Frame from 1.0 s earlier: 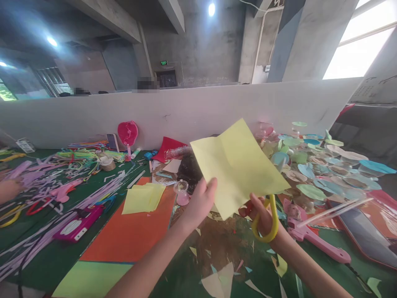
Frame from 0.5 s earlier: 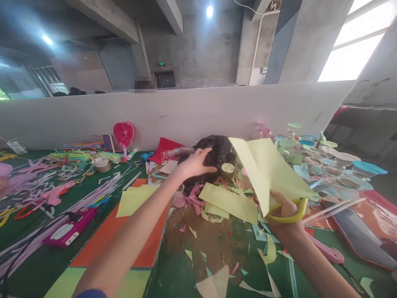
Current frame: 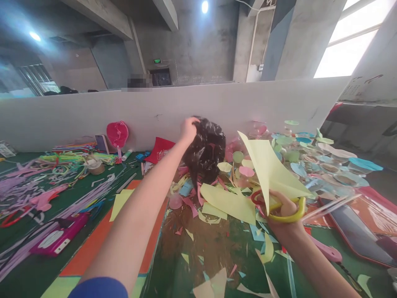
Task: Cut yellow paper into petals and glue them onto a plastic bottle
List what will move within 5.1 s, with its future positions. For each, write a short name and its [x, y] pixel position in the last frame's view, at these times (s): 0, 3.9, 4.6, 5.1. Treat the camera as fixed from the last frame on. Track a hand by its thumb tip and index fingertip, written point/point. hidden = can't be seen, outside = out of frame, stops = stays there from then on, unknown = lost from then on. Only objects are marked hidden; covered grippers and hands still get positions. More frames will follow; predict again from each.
yellow-handled scissors: [280, 208] [258, 208] [254, 210] [246, 209]
creased yellow paper sheet: [270, 170] [228, 188] [213, 169] [178, 153]
left hand: [192, 127]/[201, 123] [213, 192]/[211, 180] [192, 180]/[190, 172] [166, 170]/[157, 160]
right hand: [257, 200]/[257, 194] [238, 202]/[237, 209] [235, 199]/[235, 213] [232, 205]/[234, 223]

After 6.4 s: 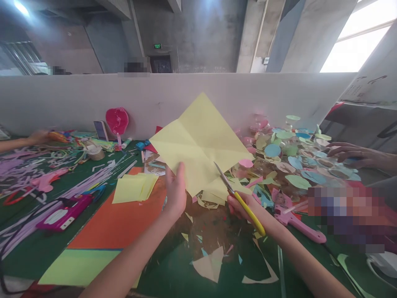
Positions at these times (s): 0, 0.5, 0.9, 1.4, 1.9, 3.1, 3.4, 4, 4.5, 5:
creased yellow paper sheet: [200, 145] [196, 154] [199, 154] [203, 154] [206, 155] [209, 161] [212, 165] [218, 166] [222, 167] [225, 170]

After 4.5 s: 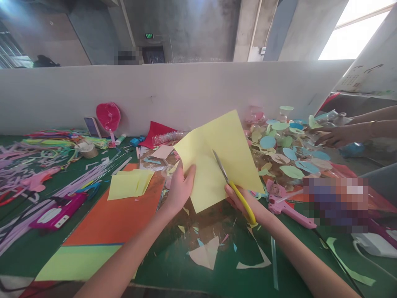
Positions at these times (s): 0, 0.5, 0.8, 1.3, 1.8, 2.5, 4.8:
yellow-handled scissors: [234, 188] [235, 187] [235, 186] [236, 185] [237, 184] [240, 185] [241, 178]
creased yellow paper sheet: [216, 161] [219, 163] [217, 163] [219, 168] [219, 173] [217, 183] [205, 178]
left hand: [195, 165]/[194, 158] [199, 168]/[197, 161] [198, 168]/[197, 162] [201, 170]/[201, 168] [204, 173]/[204, 169] [208, 179]/[209, 176] [198, 172]/[198, 169]
right hand: [223, 186]/[230, 199] [223, 186]/[230, 197] [222, 185]/[232, 197] [224, 183]/[232, 197] [225, 182]/[230, 196] [228, 181]/[228, 191] [228, 177]/[231, 188]

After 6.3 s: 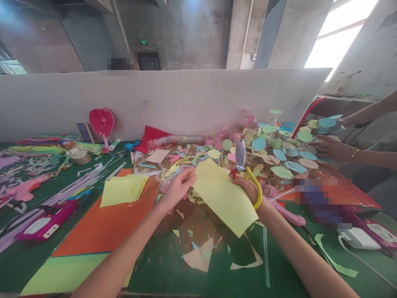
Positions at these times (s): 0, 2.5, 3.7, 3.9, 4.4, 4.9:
yellow-handled scissors: [246, 175] [253, 183] [228, 190] stops
creased yellow paper sheet: [224, 195] [226, 186] [193, 155] [198, 155] [204, 159] [204, 158]
left hand: [198, 176]/[199, 173] [205, 200]/[211, 190] [185, 167]/[182, 166] [189, 169]/[186, 170] [192, 171]/[189, 174] [193, 172]/[190, 174]
right hand: [231, 179]/[228, 184] [235, 179]/[235, 186] [217, 192]/[227, 205] stops

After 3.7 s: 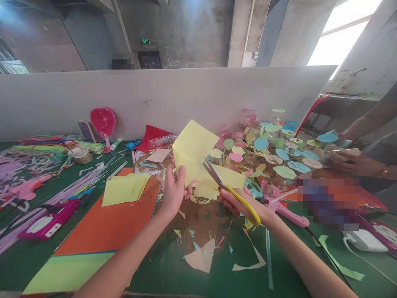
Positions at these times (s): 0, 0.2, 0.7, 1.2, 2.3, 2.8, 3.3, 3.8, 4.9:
creased yellow paper sheet: [195, 154] [199, 154] [205, 159] [206, 158] [208, 160] [214, 163] [210, 165] [213, 169] [209, 180]
left hand: [186, 166]/[184, 165] [190, 168]/[188, 170] [193, 170]/[191, 173] [194, 171]/[192, 174] [197, 173]/[196, 176] [202, 176]/[200, 178] [195, 172]/[199, 179] [200, 175]/[200, 183] [199, 175]/[202, 181]

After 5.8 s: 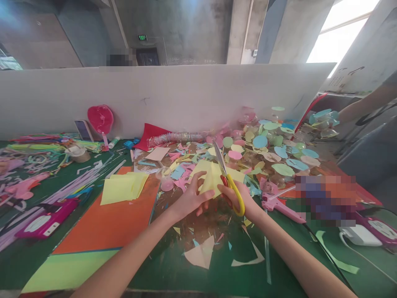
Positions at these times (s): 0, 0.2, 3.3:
creased yellow paper sheet: [209, 177] [210, 177] [131, 201]
left hand: [216, 189]/[210, 175] [213, 186]/[208, 172] [131, 199]/[128, 191]

